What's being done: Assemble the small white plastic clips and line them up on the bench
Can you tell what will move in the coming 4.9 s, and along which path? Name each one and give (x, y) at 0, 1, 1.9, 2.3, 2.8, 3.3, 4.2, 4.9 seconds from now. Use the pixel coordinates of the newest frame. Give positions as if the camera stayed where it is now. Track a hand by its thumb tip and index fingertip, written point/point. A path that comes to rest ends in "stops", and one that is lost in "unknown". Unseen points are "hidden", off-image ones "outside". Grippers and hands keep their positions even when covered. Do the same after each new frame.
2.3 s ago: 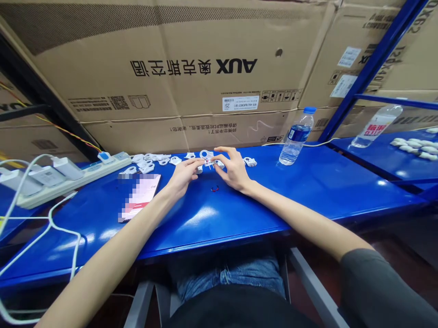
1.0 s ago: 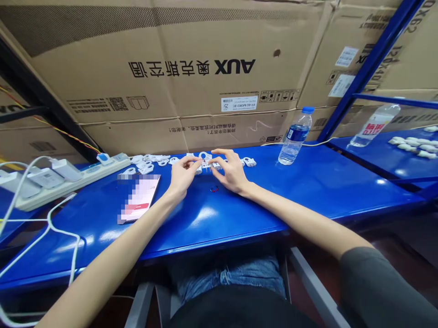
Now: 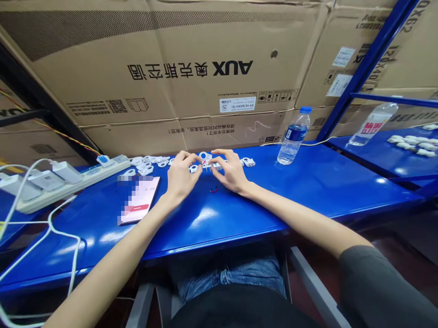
white plastic ring clip: (194, 169) (194, 169) (194, 169) (194, 169) (194, 167) (203, 160) (211, 155) (208, 156)
left hand: (201, 164)/(203, 162) (204, 163)/(201, 164) (193, 172)/(192, 170) (190, 172)/(191, 169) (191, 169)/(191, 168) (204, 165)/(204, 163) (214, 185)/(213, 188) (206, 159)/(204, 162)
right hand: (212, 166)/(209, 163) (212, 166)/(209, 164) (211, 166)/(210, 164) (209, 168)/(208, 167) (210, 170)/(209, 165) (214, 165)/(210, 162) (219, 161)/(216, 159) (216, 162)/(214, 160)

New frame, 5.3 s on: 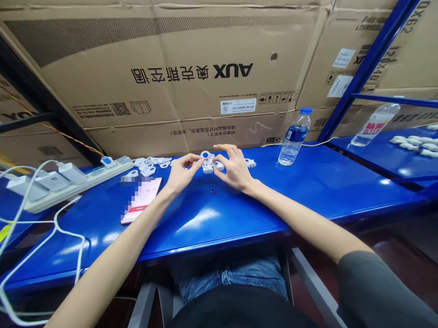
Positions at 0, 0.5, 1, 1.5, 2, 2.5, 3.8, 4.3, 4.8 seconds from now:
white plastic ring clip: (207, 159) (207, 158) (207, 158) (206, 158) (206, 159) (206, 158) (207, 158) (196, 166) (196, 170)
left hand: (207, 159)/(204, 161) (206, 158)/(203, 161) (204, 159)/(202, 162) (205, 157)/(202, 161) (205, 158)/(202, 162) (203, 160)/(200, 165) (206, 166)/(206, 161) (194, 168)/(194, 167) (192, 172)/(192, 169)

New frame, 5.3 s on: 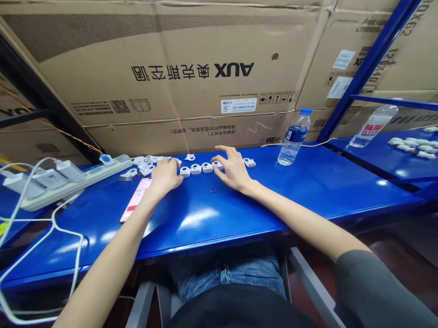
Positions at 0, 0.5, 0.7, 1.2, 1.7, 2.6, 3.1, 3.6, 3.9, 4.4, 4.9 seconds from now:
white plastic ring clip: (185, 171) (186, 172) (184, 167) (206, 155) (212, 152) (211, 153) (206, 157) (206, 157) (206, 156) (184, 160) (184, 170)
left hand: (180, 176)/(179, 167) (183, 175)/(180, 172) (182, 170)/(180, 169) (204, 163)/(203, 161) (208, 180)/(211, 180) (207, 163)/(208, 164) (202, 158)/(203, 157) (204, 158)/(202, 158) (206, 165)/(206, 161) (184, 162)/(184, 162) (181, 169)/(182, 170)

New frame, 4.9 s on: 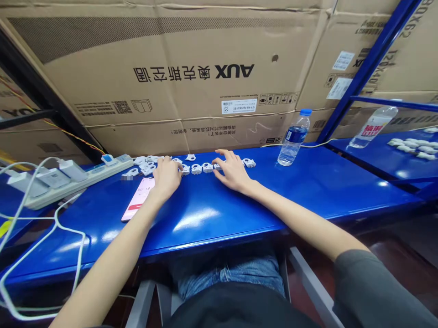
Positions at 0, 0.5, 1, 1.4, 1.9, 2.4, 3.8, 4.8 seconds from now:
left hand: (182, 169)/(182, 170) (191, 167)/(186, 160) (212, 198)/(199, 178) (212, 203)/(200, 185) (198, 176)/(188, 158) (165, 189)/(174, 175) (213, 206)/(206, 190) (220, 185)/(219, 189)
right hand: (216, 169)/(213, 164) (216, 170)/(217, 157) (220, 201)/(228, 180) (220, 204)/(227, 184) (228, 171)/(234, 152) (275, 177)/(247, 165) (220, 206)/(226, 186) (255, 165)/(253, 163)

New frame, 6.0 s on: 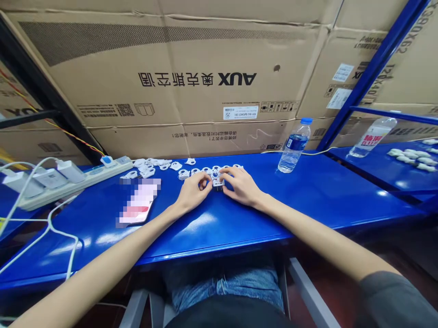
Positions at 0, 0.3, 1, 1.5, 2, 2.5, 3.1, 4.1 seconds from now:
white plastic ring clip: (217, 178) (219, 176) (248, 166) (247, 166) hidden hidden (249, 167) (249, 167)
white plastic ring clip: (237, 167) (237, 167) (237, 167) (237, 167) (237, 167) (237, 164) (216, 177) (217, 178)
right hand: (224, 185)/(218, 182) (225, 182)/(221, 180) (254, 170)/(250, 166) (249, 170)/(244, 167) (243, 173)/(240, 169) (241, 169)/(239, 167) (224, 182)/(219, 181) (223, 182)/(220, 181)

